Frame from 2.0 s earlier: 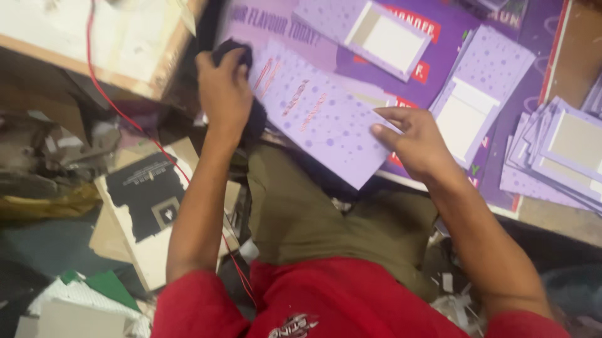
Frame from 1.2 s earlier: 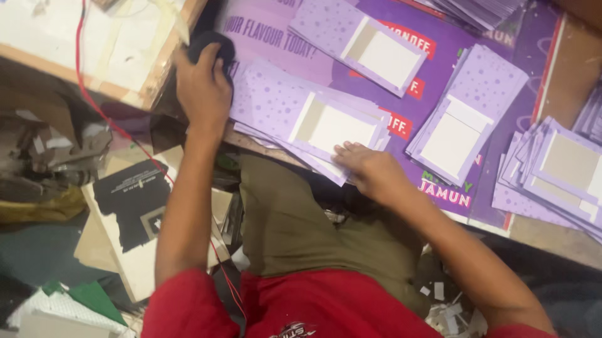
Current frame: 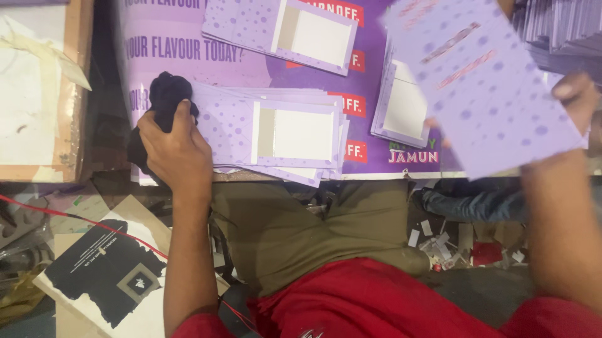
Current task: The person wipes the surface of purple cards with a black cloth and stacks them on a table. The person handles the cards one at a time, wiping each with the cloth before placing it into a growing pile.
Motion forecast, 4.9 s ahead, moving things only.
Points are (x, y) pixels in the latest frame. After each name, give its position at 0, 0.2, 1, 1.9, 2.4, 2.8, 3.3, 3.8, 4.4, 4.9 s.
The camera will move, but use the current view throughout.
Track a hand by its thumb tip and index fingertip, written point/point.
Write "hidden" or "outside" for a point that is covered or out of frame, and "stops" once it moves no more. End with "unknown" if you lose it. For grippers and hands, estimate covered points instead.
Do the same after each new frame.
black cloth: (166, 105) (168, 104) (150, 107) (289, 111) (78, 136) (182, 100) (180, 75) (183, 76) (164, 109) (233, 83)
purple dotted card: (484, 75) (368, 104) (274, 134) (255, 126) (266, 126) (270, 120) (277, 121) (277, 121) hidden hidden
purple dotted card: (404, 83) (404, 83) (404, 83) (404, 83) (404, 83) (404, 83) (428, 66) (427, 61) (326, 140) (302, 129)
left hand: (192, 119)/(185, 100) (193, 119)/(185, 101) (158, 118)/(145, 99) (297, 126)/(299, 113) (139, 150)/(118, 137) (203, 78)/(194, 74) (194, 78)/(183, 70) (200, 81)/(189, 71) (168, 104)/(154, 88) (260, 100)/(259, 90)
right hand: (564, 86)/(497, 55) (443, 96)/(389, 89) (321, 125)/(313, 111) (325, 121)/(313, 110) (342, 144)/(313, 142) (337, 153)/(305, 151) (386, 112)/(435, 84) (410, 89)/(420, 89) (408, 109)/(346, 122) (343, 141)/(333, 131)

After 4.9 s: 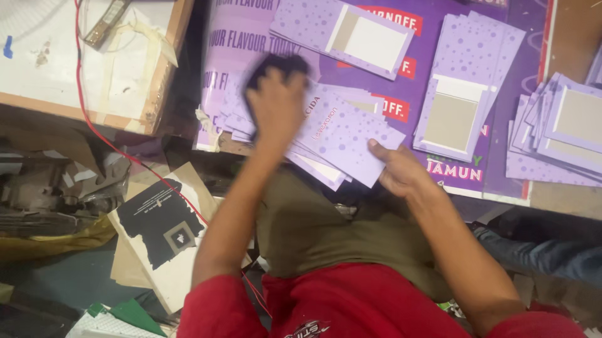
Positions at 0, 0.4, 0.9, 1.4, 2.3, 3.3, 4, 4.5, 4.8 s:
black cloth: (275, 77) (281, 94) (225, 76) (287, 111) (230, 80) (214, 74) (215, 70) (210, 72) (212, 74)
purple dotted card: (331, 127) (329, 135) (326, 127) (305, 137) (298, 127) stops
purple dotted card: hidden hidden hidden hidden hidden (334, 138) (340, 125) (323, 119) (319, 117)
purple dotted card: (463, 88) (463, 88) (463, 88) (463, 88) (475, 90) hidden hidden hidden hidden
left hand: (296, 94)/(297, 86) (334, 124)/(345, 113) (231, 86)/(219, 61) (300, 122)/(289, 93) (233, 81)/(210, 64) (222, 84)/(194, 61) (224, 81)/(196, 59) (223, 83)/(194, 61) (224, 84)/(193, 63)
right hand: (370, 145)/(364, 135) (366, 144)/(358, 133) (368, 146)/(363, 137) (363, 165)/(327, 150) (422, 132)/(480, 102) (402, 121)/(353, 129) (393, 126)/(407, 108) (356, 172)/(383, 115) (358, 177)/(382, 114)

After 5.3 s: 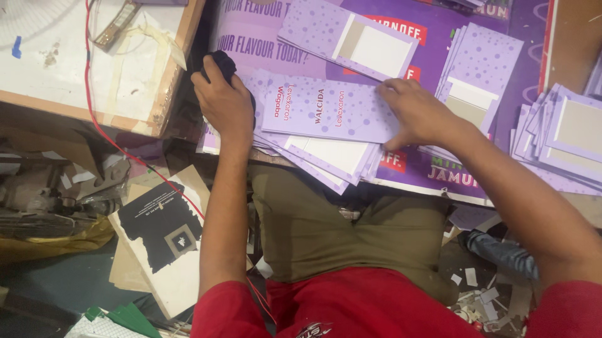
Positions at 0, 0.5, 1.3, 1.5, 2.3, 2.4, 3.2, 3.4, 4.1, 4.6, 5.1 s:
black cloth: (223, 69) (223, 69) (229, 69) (229, 71) (231, 68) (228, 69) (232, 72) (233, 72) (234, 71) stops
purple dotted card: (331, 110) (330, 109) (508, 104) (497, 98) (493, 99) (493, 101) (545, 111) (563, 120) (524, 115) (506, 141) (484, 137)
purple dotted card: hidden hidden hidden hidden hidden hidden (527, 98) (547, 96) (526, 61) (498, 92) (466, 92)
left hand: (234, 78)/(205, 56) (234, 77)/(205, 56) (235, 76)/(210, 54) (236, 77)/(214, 53) (233, 79)/(213, 55) (234, 80)/(213, 56) (237, 79)/(216, 56) (237, 80)/(216, 56) (239, 73)/(219, 55) stops
right hand: (386, 154)/(378, 85) (391, 149)/(379, 85) (516, 172)/(541, 148) (461, 166)/(501, 134) (456, 151)/(476, 144) (459, 153)/(481, 144) (539, 129)/(550, 139) (550, 121)/(569, 127) (556, 65)/(551, 76) (503, 129)/(511, 94) (479, 108)/(480, 102)

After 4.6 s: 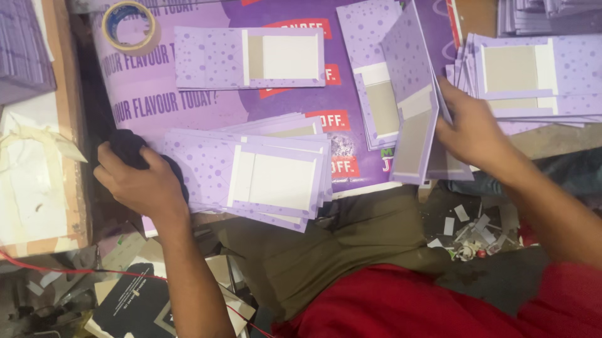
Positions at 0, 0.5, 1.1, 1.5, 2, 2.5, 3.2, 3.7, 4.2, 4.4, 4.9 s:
black cloth: (134, 150) (139, 150) (138, 149) (139, 147) (136, 150) (124, 144) (36, 247) (141, 143) (90, 205) (152, 179) (181, 143)
purple dotted card: (440, 127) (418, 122) (396, 81) (383, 102) (370, 126) (364, 110) (224, 176) (219, 166) (218, 164) (232, 168) (238, 169)
purple dotted card: (412, 99) (383, 96) (368, 82) (354, 85) stops
left hand: (144, 156)/(106, 145) (146, 151)/(111, 144) (148, 153)/(109, 146) (147, 153)/(109, 146) (146, 153)/(106, 148) (132, 154)/(90, 150) (88, 223)/(27, 220) (163, 146)/(150, 140) (87, 224)/(37, 226) (182, 214)/(138, 207) (180, 140)/(163, 130)
right hand: (432, 115)/(427, 77) (403, 96)/(402, 87) (390, 51)/(401, 59) (436, 47)/(441, 48) (410, 180)/(395, 105) (416, 192)/(428, 100) (287, 212)/(261, 153) (274, 207)/(262, 135) (293, 166)/(277, 155) (279, 199)/(261, 194) (293, 204)/(272, 201)

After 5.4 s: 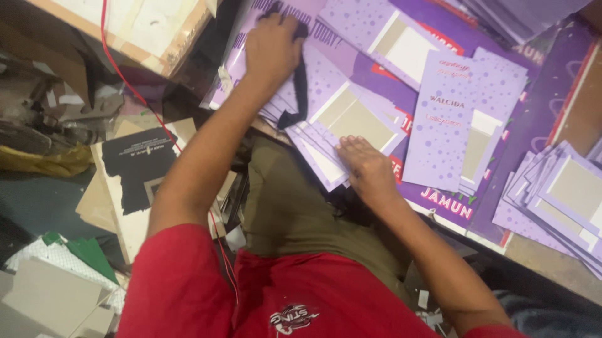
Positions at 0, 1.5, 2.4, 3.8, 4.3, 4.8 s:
black cloth: (290, 47) (486, 122) stops
purple dotted card: (337, 103) (354, 103) (359, 102) hidden (338, 121) (346, 121)
stack of purple cards: (329, 115) (339, 114) (344, 113) (354, 108) (339, 124) (356, 124)
left hand: (301, 45)/(294, 35) (306, 76)/(273, 53) (301, 72)/(283, 76) (289, 124)/(281, 50) (309, 87)/(284, 65) (323, 81)/(298, 21)
right hand: (354, 165)/(339, 148) (382, 149)/(391, 139) (387, 121)/(400, 116) (373, 144)/(407, 118) (374, 131)/(390, 135) (498, 134)/(527, 117)

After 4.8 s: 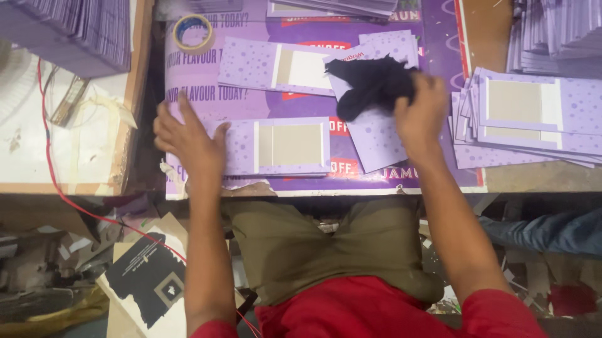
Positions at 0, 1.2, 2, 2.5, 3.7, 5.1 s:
black cloth: (376, 86) (371, 154) (381, 135) (430, 24) hidden (395, 105)
purple dotted card: (372, 117) (378, 132) (369, 154) (395, 122) (278, 132) (256, 151)
purple dotted card: (393, 49) (393, 49) (393, 49) (393, 49) (393, 49) (422, 102)
left hand: (234, 126)/(184, 94) (423, 191)/(436, 157) (396, 137)/(392, 119) (442, 38)/(441, 10) unknown
right hand: (399, 92)/(411, 67) (398, 194)/(395, 185) (386, 194)/(387, 190) (400, 188)/(397, 166) (340, 169)/(326, 157) (370, 165)/(413, 149)

